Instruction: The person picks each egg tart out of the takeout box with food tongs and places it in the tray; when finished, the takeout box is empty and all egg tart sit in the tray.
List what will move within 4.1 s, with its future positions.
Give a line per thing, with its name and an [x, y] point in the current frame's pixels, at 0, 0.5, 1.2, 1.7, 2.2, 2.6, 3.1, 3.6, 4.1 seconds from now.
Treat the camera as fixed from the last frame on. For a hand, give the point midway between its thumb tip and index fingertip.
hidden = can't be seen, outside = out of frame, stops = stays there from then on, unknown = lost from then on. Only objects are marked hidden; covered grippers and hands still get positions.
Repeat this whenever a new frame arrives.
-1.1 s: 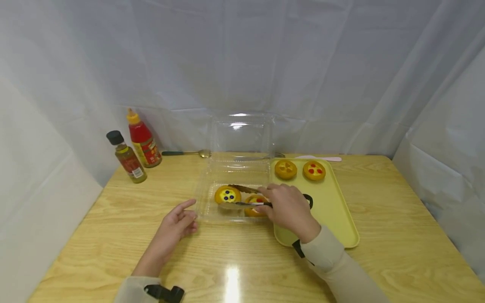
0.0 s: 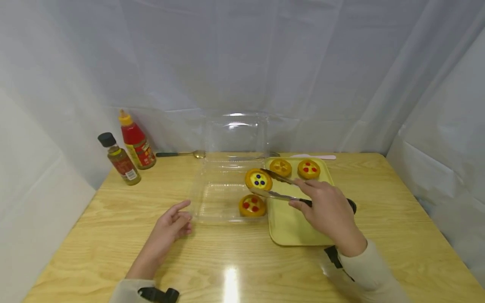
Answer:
metal food tongs with black handles: [297, 193] [313, 187] [315, 193] [314, 195] [316, 191] [308, 191] [286, 194] [277, 199] [271, 201]
egg tart with blueberries: [258, 180] [279, 172] [284, 184] stops
right hand: [283, 191] [300, 186] [303, 193] [301, 194] [302, 188] [294, 189] [273, 194] [265, 199] [259, 202]

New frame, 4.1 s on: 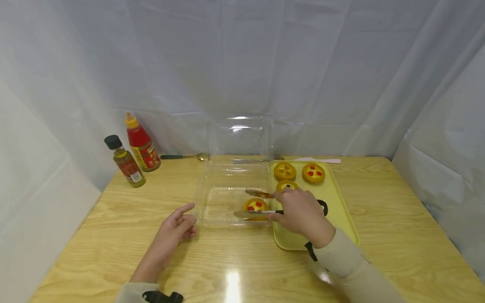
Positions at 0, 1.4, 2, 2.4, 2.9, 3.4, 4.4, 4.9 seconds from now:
metal food tongs with black handles: [276, 205] [272, 201] [286, 194] [308, 193] [338, 194] [342, 197] [345, 195] [358, 189]
egg tart with red fruit pieces: [256, 209] [256, 203] [263, 192] [284, 186] [314, 187] [320, 190] [316, 194] [316, 194]
right hand: [264, 206] [260, 202] [272, 194] [292, 192] [322, 194] [326, 195] [332, 192] [346, 185]

